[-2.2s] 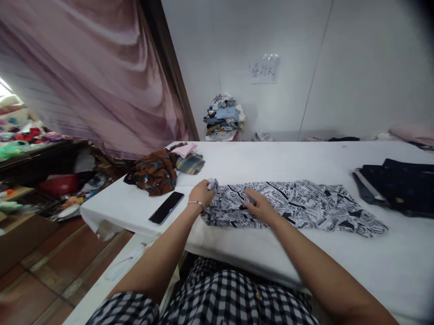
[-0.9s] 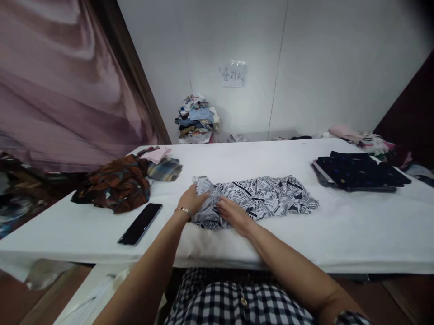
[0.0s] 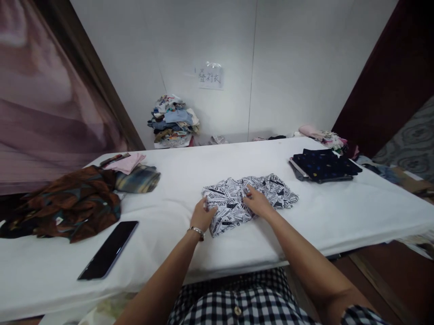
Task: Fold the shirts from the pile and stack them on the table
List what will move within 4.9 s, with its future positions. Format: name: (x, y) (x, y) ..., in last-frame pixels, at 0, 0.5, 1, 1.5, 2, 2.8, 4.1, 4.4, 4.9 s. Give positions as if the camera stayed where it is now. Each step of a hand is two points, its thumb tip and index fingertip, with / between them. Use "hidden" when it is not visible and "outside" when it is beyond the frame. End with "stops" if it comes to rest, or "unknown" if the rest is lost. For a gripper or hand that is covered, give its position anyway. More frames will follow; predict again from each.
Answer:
black-and-white newspaper-print shirt: (244, 200) (244, 198) (246, 198) (246, 196) (236, 201) (238, 201) (230, 168) (231, 207) (231, 208)
right hand: (243, 198)/(244, 185) (230, 195)/(228, 183) (237, 197)/(235, 181) (233, 202)/(234, 189) (221, 214)/(221, 197) (249, 201)/(245, 194) (255, 185)/(251, 184) (264, 217)/(255, 214) (261, 209)/(263, 201)

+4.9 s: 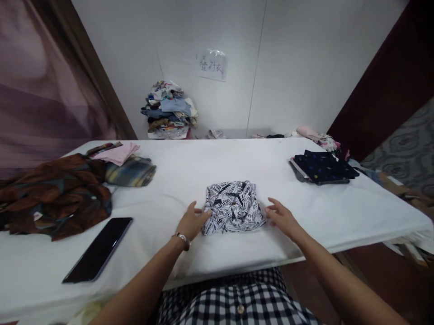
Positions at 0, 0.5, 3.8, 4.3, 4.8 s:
black-and-white newspaper-print shirt: (233, 207) (237, 206) (327, 159) (330, 159) (324, 162)
left hand: (212, 212)/(200, 202) (227, 214)/(226, 214) unknown
right hand: (264, 209)/(265, 201) (263, 227)/(262, 229) (330, 163)/(335, 163) (316, 174)/(321, 165) (291, 179)/(290, 168)

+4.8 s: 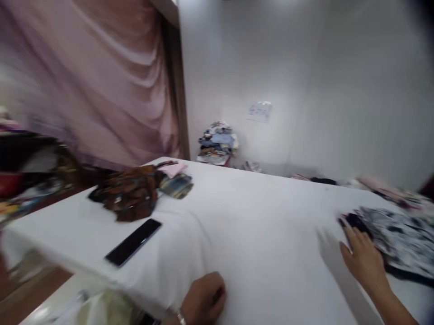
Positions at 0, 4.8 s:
brown and teal circle-patterned shirt: (134, 191) (193, 256)
right hand: (338, 243)/(338, 227) (232, 218)/(233, 177)

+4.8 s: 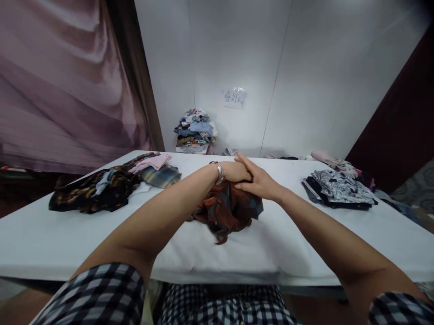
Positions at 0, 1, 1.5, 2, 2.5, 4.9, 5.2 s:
brown and teal circle-patterned shirt: (227, 206) (235, 202) (235, 205) (244, 196) (251, 181) (242, 211) (244, 208)
right hand: (239, 185)/(236, 154) (243, 191)/(238, 187) (255, 191)/(245, 186) (264, 169)/(262, 169) (278, 141)/(275, 143) (289, 178)/(288, 175) (298, 211)/(295, 208)

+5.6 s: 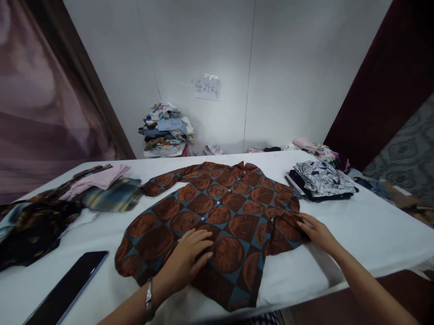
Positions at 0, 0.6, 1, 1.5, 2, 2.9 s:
left hand: (207, 248)/(212, 240) (208, 253)/(211, 229) (208, 254)/(209, 229) (209, 255)/(209, 229) (209, 251)/(211, 228) (216, 257)/(217, 243)
right hand: (298, 221)/(293, 215) (256, 169)/(257, 163) (257, 168)/(255, 167) (249, 175)/(252, 176) (255, 167)/(258, 164) (302, 220)/(306, 211)

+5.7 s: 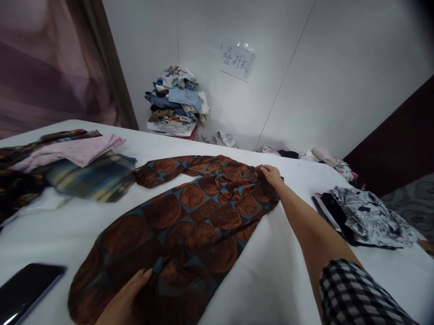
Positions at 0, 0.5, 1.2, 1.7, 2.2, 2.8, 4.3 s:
brown and teal circle-patterned shirt: (189, 226) (186, 225) (190, 225) (208, 226) (223, 242) (244, 240) (234, 257)
right hand: (263, 169)/(260, 170) (283, 190)/(281, 190) (279, 185)/(277, 182) (319, 233)/(316, 233) (311, 254)/(304, 241) (243, 294)/(233, 279) (244, 292)/(235, 273)

